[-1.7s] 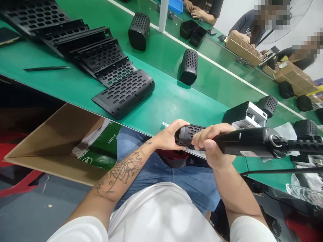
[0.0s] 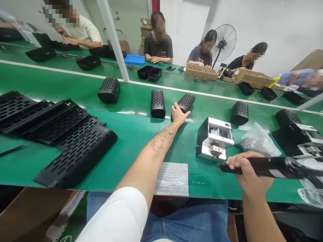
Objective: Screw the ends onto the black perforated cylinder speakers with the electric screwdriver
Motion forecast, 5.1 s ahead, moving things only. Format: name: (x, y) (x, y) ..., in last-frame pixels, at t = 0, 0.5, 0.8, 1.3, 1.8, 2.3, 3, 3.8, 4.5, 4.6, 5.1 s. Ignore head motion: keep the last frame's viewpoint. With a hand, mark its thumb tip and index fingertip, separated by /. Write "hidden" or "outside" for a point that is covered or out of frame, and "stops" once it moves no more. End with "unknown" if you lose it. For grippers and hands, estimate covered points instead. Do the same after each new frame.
black electric screwdriver: (262, 167) (270, 189) (280, 219) (234, 197) (227, 199) (237, 193) (253, 177) (192, 189) (216, 184) (240, 165) (250, 155)
black perforated cylinder speaker: (185, 105) (185, 117) stops
black perforated cylinder speaker: (158, 104) (154, 99) (160, 148) (168, 174) (168, 175) (169, 174) (169, 173) (170, 174) (169, 173) (171, 172) (175, 172)
left hand: (189, 112)/(178, 102) (158, 107)/(147, 97) (142, 164)/(152, 138) (145, 193)/(165, 170) (146, 193)/(165, 169) (147, 193)/(165, 168) (155, 196)/(150, 160) (158, 194)/(154, 164) (156, 192)/(153, 164) (156, 191)/(153, 164) (161, 192)/(157, 163)
right hand: (237, 156)/(241, 159) (252, 179)/(251, 175) (266, 217)/(257, 201) (203, 196)/(209, 187) (191, 202)/(201, 198) (210, 191)/(215, 181) (235, 166)/(240, 162) (161, 193)/(174, 186) (185, 188)/(193, 174) (212, 156)/(218, 154) (228, 143)/(235, 149)

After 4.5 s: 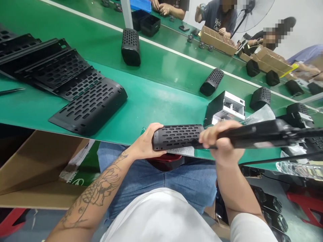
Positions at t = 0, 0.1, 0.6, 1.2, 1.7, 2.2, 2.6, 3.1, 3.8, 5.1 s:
black electric screwdriver: (247, 136) (267, 126) (271, 122) (207, 141) (202, 144) (248, 147) (262, 117) (290, 150) (249, 146) (275, 125)
left hand: (164, 150)/(164, 127) (164, 150)/(165, 126) (168, 151)/(168, 126) (172, 152)/(170, 127) (172, 152)/(171, 127) (171, 152)/(160, 133) (183, 169)/(191, 169) (188, 147)/(188, 123) (189, 148)/(187, 123) (170, 148)/(179, 123)
right hand: (215, 137)/(216, 131) (240, 117)/(240, 119) (252, 110)/(253, 118) (166, 151)/(175, 142) (160, 154)/(171, 146) (201, 152)/(206, 137) (248, 105)/(250, 113) (262, 146)/(260, 140) (213, 146)/(221, 144) (249, 115)/(252, 121)

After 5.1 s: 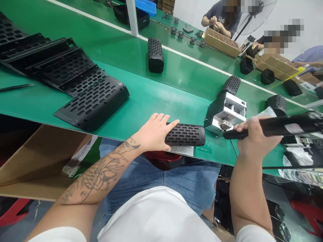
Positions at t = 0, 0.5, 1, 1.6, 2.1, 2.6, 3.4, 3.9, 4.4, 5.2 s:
black electric screwdriver: (275, 127) (228, 140) (220, 143) (261, 130) (266, 121) (209, 142) (200, 144) (265, 126) (259, 127) (269, 149)
black perforated cylinder speaker: (179, 134) (176, 136) (175, 136) (177, 134) (182, 135) (174, 137) (171, 137) (179, 131) (206, 73) (208, 79)
black perforated cylinder speaker: (155, 55) (155, 55) (155, 55) (155, 55) (155, 55) (155, 55) (155, 55) (155, 55) (155, 55) (171, 56)
left hand: (169, 147)/(179, 122) (170, 146)/(178, 123) (171, 146)/(178, 123) (172, 147)/(178, 123) (172, 143)/(177, 123) (168, 149)/(169, 124) (169, 149)/(170, 125) (164, 143)/(164, 120) (197, 90)/(188, 75) (172, 69)/(162, 64)
right hand: (249, 115)/(253, 122) (193, 143)/(201, 137) (183, 150)/(193, 144) (231, 124)/(234, 123) (249, 110)/(253, 118) (188, 174)/(183, 143) (159, 166)/(170, 147) (228, 130)/(228, 121) (244, 119)/(243, 123) (256, 143)/(249, 142)

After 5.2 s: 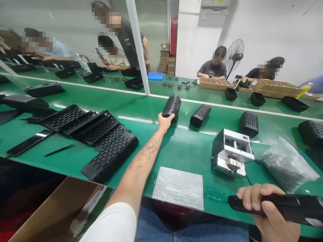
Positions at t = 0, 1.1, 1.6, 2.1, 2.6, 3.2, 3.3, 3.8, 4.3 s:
black electric screwdriver: (285, 208) (253, 213) (246, 213) (251, 214) (270, 165) (220, 209) (216, 206) (212, 210) (247, 197)
black perforated cylinder speaker: (172, 108) (178, 188) (179, 188) (179, 188) (185, 184) (182, 186) (181, 186) (182, 186) (184, 187)
left hand: (174, 115)/(166, 112) (156, 206)/(169, 171) (156, 206)/(168, 171) (157, 205)/(169, 171) (165, 201)/(171, 170) (170, 204)/(172, 171) (171, 204)/(172, 171) (171, 204)/(172, 171) (169, 201)/(171, 173)
right hand: (266, 197)/(259, 194) (214, 207)/(225, 203) (211, 212)/(222, 210) (220, 213)/(228, 203) (248, 152)/(257, 159) (189, 209)/(201, 201) (186, 204)/(199, 200) (178, 212)/(192, 208) (214, 186)/(219, 181)

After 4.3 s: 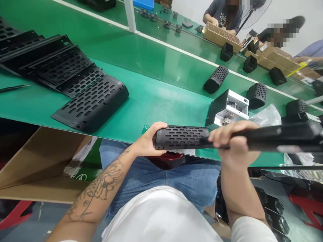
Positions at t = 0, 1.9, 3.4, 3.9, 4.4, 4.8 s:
black electric screwdriver: (262, 138) (187, 141) (298, 146) (258, 144) (253, 146) (281, 129)
black perforated cylinder speaker: (182, 138) hidden (178, 131) stops
right hand: (228, 132)/(228, 130) (142, 165)/(161, 151) (281, 142)/(268, 135) (227, 146)/(229, 143) (217, 149)/(224, 146) (257, 120)/(254, 123)

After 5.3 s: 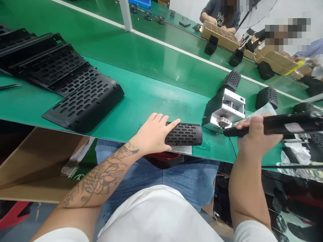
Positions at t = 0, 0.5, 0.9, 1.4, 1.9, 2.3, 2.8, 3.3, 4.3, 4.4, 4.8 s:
black electric screwdriver: (275, 125) (223, 138) (215, 144) (218, 145) (269, 120) (261, 151) (181, 132) (186, 145) (250, 146) (261, 139) (284, 126)
black perforated cylinder speaker: (177, 134) (174, 135) (174, 134) (174, 134) (183, 133) (176, 136) (163, 138) (164, 136) (172, 132) (171, 110) (182, 58)
left hand: (170, 145)/(179, 121) (171, 145)/(178, 122) (171, 145)/(178, 123) (171, 146)/(177, 123) (171, 142)/(176, 122) (163, 149)/(163, 120) (166, 150)/(165, 124) (166, 150)/(166, 125) (161, 146)/(161, 119) (164, 128)/(159, 105) (183, 76)/(170, 62)
right hand: (257, 114)/(254, 121) (188, 142)/(198, 137) (177, 150)/(187, 144) (188, 151)/(194, 141) (251, 107)/(250, 115) (259, 164)/(239, 141) (148, 151)/(161, 135) (147, 161)/(159, 147) (288, 174)/(236, 130) (313, 164)/(259, 121) (294, 129)/(272, 117)

